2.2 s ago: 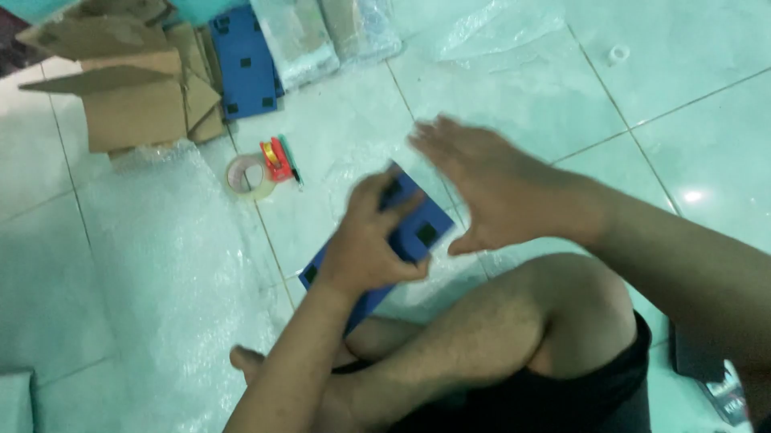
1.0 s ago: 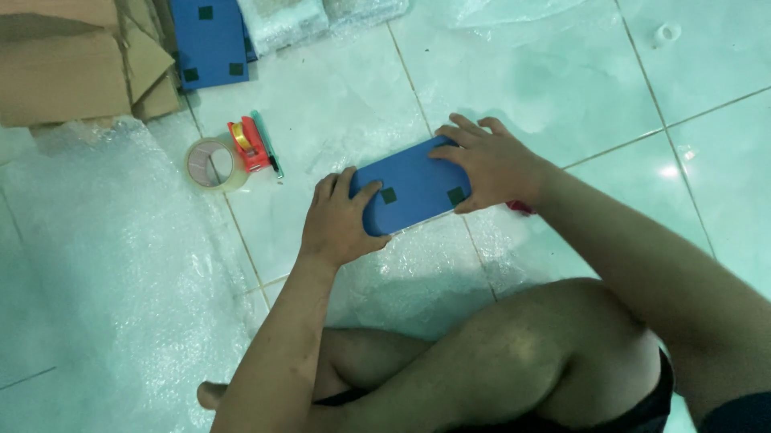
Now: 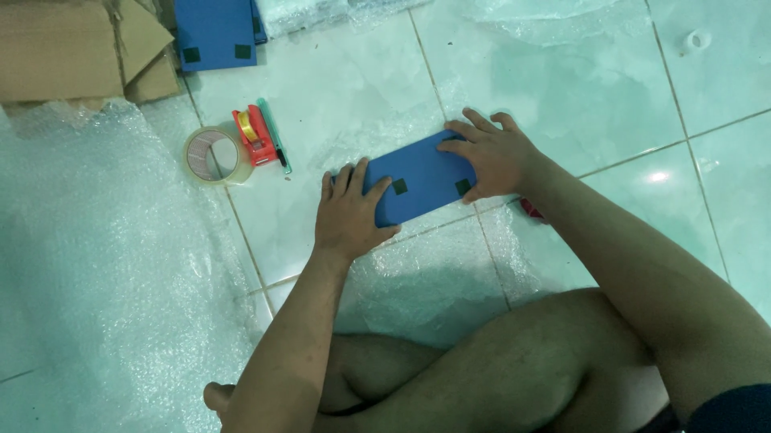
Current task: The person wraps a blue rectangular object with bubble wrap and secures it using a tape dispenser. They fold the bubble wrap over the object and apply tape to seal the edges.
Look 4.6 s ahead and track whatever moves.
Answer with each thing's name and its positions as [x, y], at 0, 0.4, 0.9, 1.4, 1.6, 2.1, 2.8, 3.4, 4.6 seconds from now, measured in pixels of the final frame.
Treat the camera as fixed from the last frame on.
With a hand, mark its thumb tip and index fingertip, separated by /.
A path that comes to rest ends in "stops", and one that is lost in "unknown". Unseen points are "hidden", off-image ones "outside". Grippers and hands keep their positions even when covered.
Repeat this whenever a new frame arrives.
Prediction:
red tape dispenser: [254, 135] [254, 135] [254, 135] [246, 129] [245, 102] [408, 148] [389, 153] [371, 140] [363, 158]
left hand: [398, 228]/[388, 179] [393, 230]/[382, 182] [268, 173]/[254, 154] [256, 168]/[247, 145] [260, 157]/[248, 132] [410, 202]/[410, 188] [405, 196]/[408, 187] [387, 179]/[379, 166] [388, 179]/[386, 184]
right hand: [463, 202]/[440, 148] [459, 204]/[440, 149] [282, 174]/[282, 153] [276, 153]/[274, 149] [274, 137]/[269, 124] [425, 197]/[422, 182] [411, 174]/[406, 186] [403, 182]/[400, 197] [393, 191]/[397, 194]

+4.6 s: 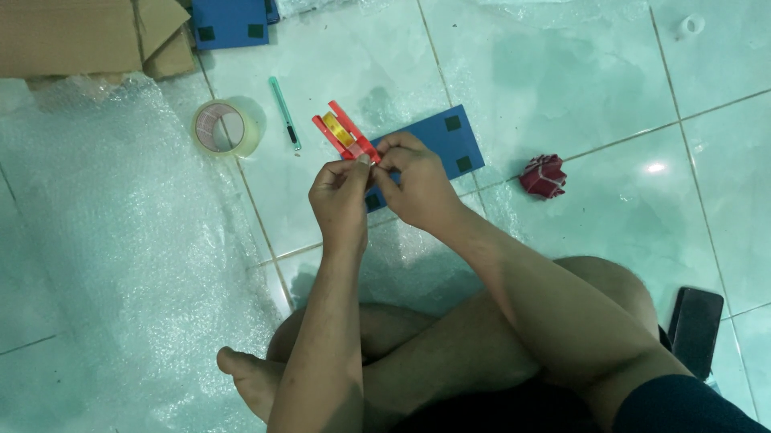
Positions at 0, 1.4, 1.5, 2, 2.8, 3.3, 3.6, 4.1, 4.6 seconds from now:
red tape dispenser: [346, 135] [275, 174] [285, 167] [281, 172] [260, 191] stops
left hand: [370, 156]/[368, 162] [264, 199]/[281, 205] [276, 196]/[255, 196] [315, 186]/[291, 174] [340, 181]/[311, 148] [352, 179]/[327, 145] [352, 179]/[326, 145] [355, 179]/[338, 152] [346, 173]/[350, 164]
right hand: [376, 168]/[380, 172] [420, 142]/[396, 142] [416, 140]/[397, 140] [420, 120]/[425, 107] [366, 143]/[333, 87] [395, 170]/[360, 132] [392, 167]/[359, 135] [395, 178]/[368, 145] [437, 133]/[455, 79]

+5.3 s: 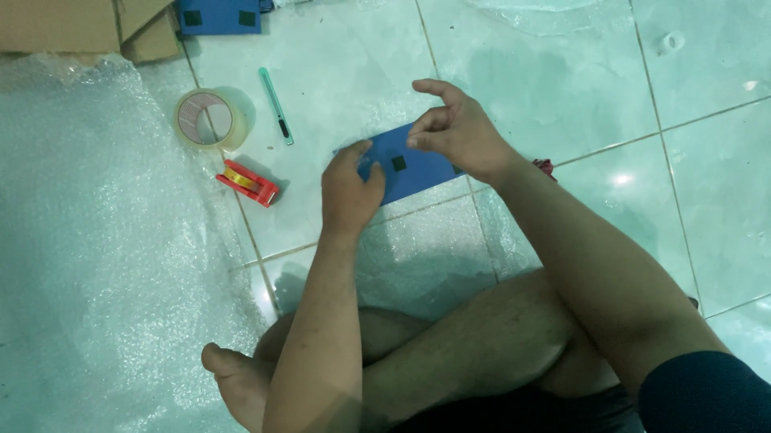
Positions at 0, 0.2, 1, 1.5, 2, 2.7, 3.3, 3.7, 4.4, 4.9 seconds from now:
left hand: [375, 164]/[369, 141] [391, 143]/[393, 133] [388, 147]/[381, 131] [387, 147]/[382, 135] [363, 157]/[338, 125] [346, 174]/[353, 173] [361, 203]/[358, 169] [359, 204]/[360, 174] [359, 198]/[364, 179] [359, 200]/[364, 183]
right hand: [406, 141]/[412, 87] [401, 140]/[410, 86] [392, 150]/[403, 88] [396, 150]/[388, 104] [599, 56]/[649, 7] [420, 106]/[411, 113] [385, 150]/[380, 155] [373, 162]/[371, 166] [372, 162]/[377, 173] [373, 164]/[379, 173]

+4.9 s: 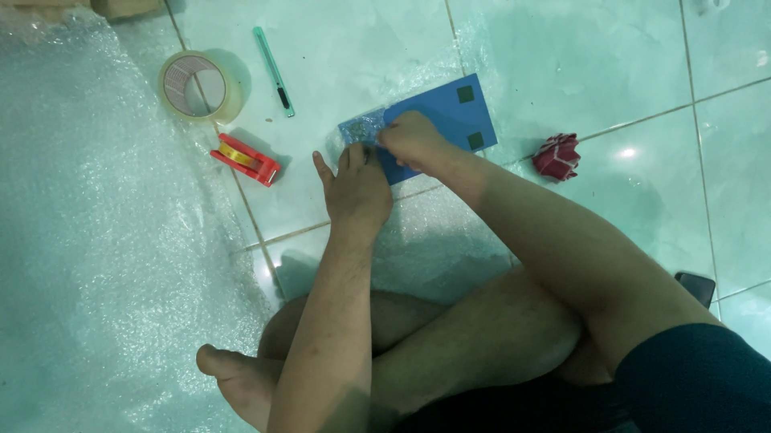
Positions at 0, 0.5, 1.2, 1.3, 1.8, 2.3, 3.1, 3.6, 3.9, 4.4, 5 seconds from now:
red tape dispenser: [247, 160] [247, 160] [247, 160] [247, 160] [247, 160] [247, 160] [247, 160] [302, 110] [416, 112] [406, 108] [388, 103]
left hand: [367, 181]/[372, 161] [368, 179]/[373, 156] [368, 179]/[372, 155] [368, 178]/[372, 156] [368, 176]/[370, 155] [366, 189]/[370, 157] [207, 170]/[183, 160] [308, 152]/[251, 94] [433, 169]/[387, 76] [430, 153]/[382, 70] [418, 148]/[350, 68]
right hand: [380, 140]/[387, 150] [379, 136]/[390, 150] [384, 137]/[395, 149] [379, 136]/[397, 150] [388, 145]/[415, 160] [383, 146]/[420, 156] [272, 188]/[288, 153] [315, 146]/[326, 124] [406, 167]/[433, 138] [421, 132]/[413, 135] [415, 140]/[407, 149]

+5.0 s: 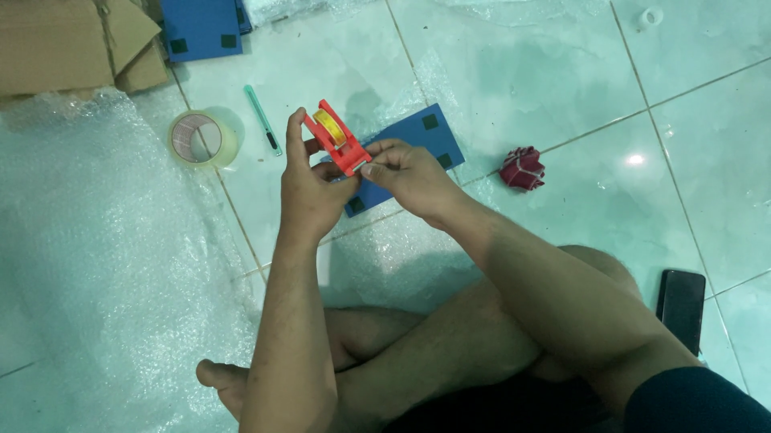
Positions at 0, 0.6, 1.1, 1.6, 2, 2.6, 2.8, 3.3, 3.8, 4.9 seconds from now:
red tape dispenser: [337, 138] [339, 138] [339, 137] [340, 138] [341, 136] [274, 192] [275, 197] [256, 196] stops
small clear bubble wrap sheet: [410, 226] [410, 226] [410, 226] [410, 226] [410, 226] [410, 226] [410, 226] [402, 227] [408, 222] [419, 212]
left hand: [364, 174]/[299, 113] [347, 141]/[300, 111] [351, 140]/[300, 109] [358, 143]/[299, 112] [366, 150]/[301, 115] [294, 205]/[245, 173] [293, 220]/[250, 182] [375, 197]/[363, 148] [387, 208]/[378, 158] [417, 172]/[413, 133]
right hand: [364, 168]/[361, 177] [365, 169]/[364, 178] [363, 169]/[361, 177] [366, 168]/[362, 175] [367, 170]/[367, 174] [407, 119]/[413, 90] [431, 123]/[399, 71] [423, 127]/[400, 86] [435, 140]/[412, 89] [433, 102]/[431, 101]

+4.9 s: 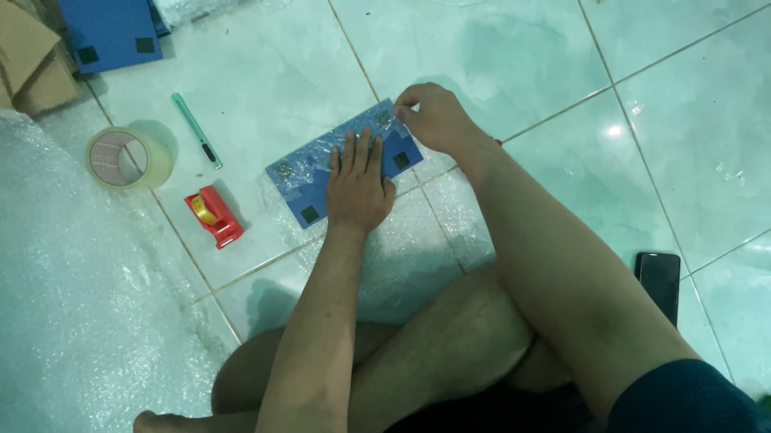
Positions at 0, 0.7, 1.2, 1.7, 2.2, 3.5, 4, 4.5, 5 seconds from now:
blue rectangular board with black pads: [345, 164] [345, 164] [345, 164] [345, 164] [345, 164] [358, 182] [345, 187] [361, 201] [380, 217]
small clear bubble wrap sheet: [392, 223] [385, 224] [386, 223] [387, 224] [388, 226] [397, 238] [382, 253] [396, 262] [409, 273]
left hand: [386, 180]/[379, 139] [390, 181]/[379, 142] [388, 180]/[378, 145] [389, 180]/[378, 144] [387, 179]/[379, 146] [386, 261]/[353, 232] [369, 268]/[330, 243] [387, 289]/[354, 258] [387, 301]/[353, 263]
right hand: [396, 106]/[394, 105] [387, 130]/[393, 112] [383, 135]/[388, 112] [390, 135]/[393, 107] [390, 131]/[399, 102] [379, 187]/[350, 122] [360, 192]/[343, 134] [369, 180]/[362, 160] [396, 186]/[383, 188]

